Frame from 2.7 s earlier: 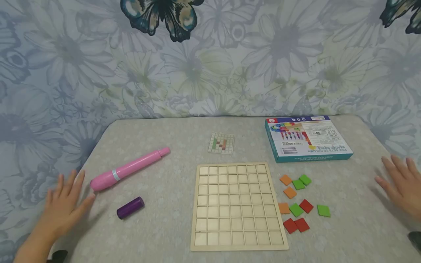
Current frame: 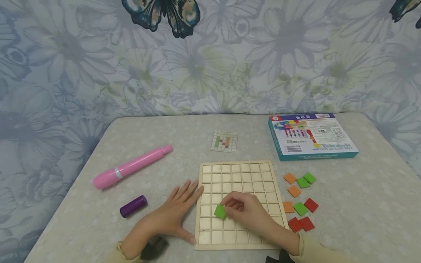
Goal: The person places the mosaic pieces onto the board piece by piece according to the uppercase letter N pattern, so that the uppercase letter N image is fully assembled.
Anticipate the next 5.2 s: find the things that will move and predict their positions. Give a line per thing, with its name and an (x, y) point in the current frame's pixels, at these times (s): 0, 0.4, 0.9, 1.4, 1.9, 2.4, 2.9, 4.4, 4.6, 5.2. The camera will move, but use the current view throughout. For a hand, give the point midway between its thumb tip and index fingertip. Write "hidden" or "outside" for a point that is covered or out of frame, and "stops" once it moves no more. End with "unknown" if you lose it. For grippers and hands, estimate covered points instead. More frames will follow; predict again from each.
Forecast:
green square tile: (220, 212) (217, 221) stops
green square tile: (301, 209) (301, 209) (301, 209) (301, 209) (301, 209) (303, 209) (283, 188) (217, 210) stops
right hand: (216, 207) (212, 218) (213, 219) (266, 193) (293, 206) (296, 208) (278, 184) (213, 207) (214, 204) (296, 172)

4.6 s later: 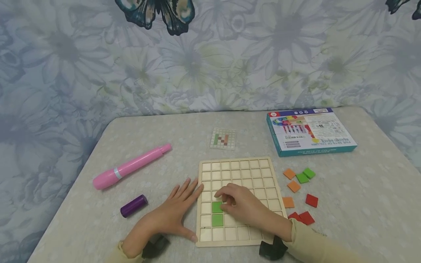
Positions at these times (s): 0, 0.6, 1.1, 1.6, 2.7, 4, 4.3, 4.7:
green square tile: (309, 173) (309, 173) (308, 174) (310, 174) (219, 190) (216, 196) stops
right hand: (214, 202) (295, 168) (304, 173) (306, 174) (216, 186) (244, 177) (286, 167) (293, 175)

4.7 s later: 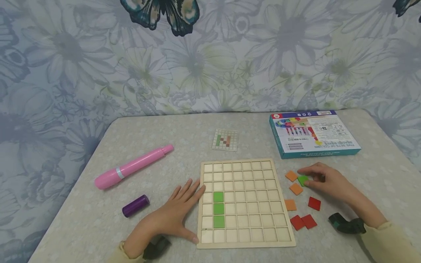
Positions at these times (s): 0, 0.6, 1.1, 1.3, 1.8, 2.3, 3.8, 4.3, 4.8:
green square tile: (303, 180) (307, 181) (274, 173) (242, 177) (218, 183) stops
red square tile: (314, 204) (314, 204) (314, 204) (314, 204) (314, 204) (314, 204) (313, 202) (285, 195) (256, 212)
right hand: (296, 177) (299, 181) (269, 170) (238, 174) (214, 179) (214, 183) (305, 203) (281, 192) (251, 209)

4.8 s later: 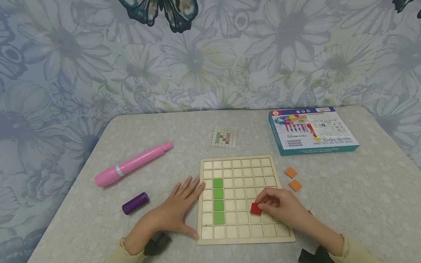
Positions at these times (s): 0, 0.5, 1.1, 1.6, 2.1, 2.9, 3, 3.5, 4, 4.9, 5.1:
red square tile: (310, 213) (310, 213) (310, 213) (308, 217) (311, 217) (251, 193) (244, 195) (242, 205) stops
right hand: (251, 206) (250, 214) (287, 201) (300, 217) (303, 217) (250, 191) (243, 193) (238, 201) (238, 200) (287, 219) (289, 218)

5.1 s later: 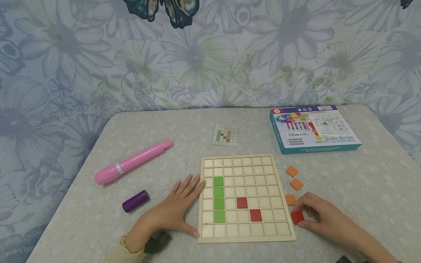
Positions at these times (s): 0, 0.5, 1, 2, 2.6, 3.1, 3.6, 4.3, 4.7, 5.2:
red square tile: (297, 217) (290, 196) (234, 185) (230, 192) stops
orange square tile: (290, 199) (290, 199) (290, 199) (290, 199) (290, 199) (293, 200) (275, 192) (255, 203) stops
right hand: (290, 217) (284, 193) (232, 182) (233, 182) (286, 193) (288, 199) (272, 189) (250, 200) (254, 194) (291, 178)

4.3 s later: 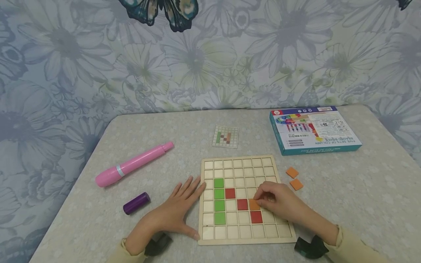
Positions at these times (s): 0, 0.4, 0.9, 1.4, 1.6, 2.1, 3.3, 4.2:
orange square tile: (297, 184) (297, 184) (297, 184) (298, 186) (299, 185) (276, 181) (252, 193) (252, 193)
right hand: (250, 202) (254, 195) (292, 179) (293, 185) (294, 183) (273, 180) (253, 185) (288, 174)

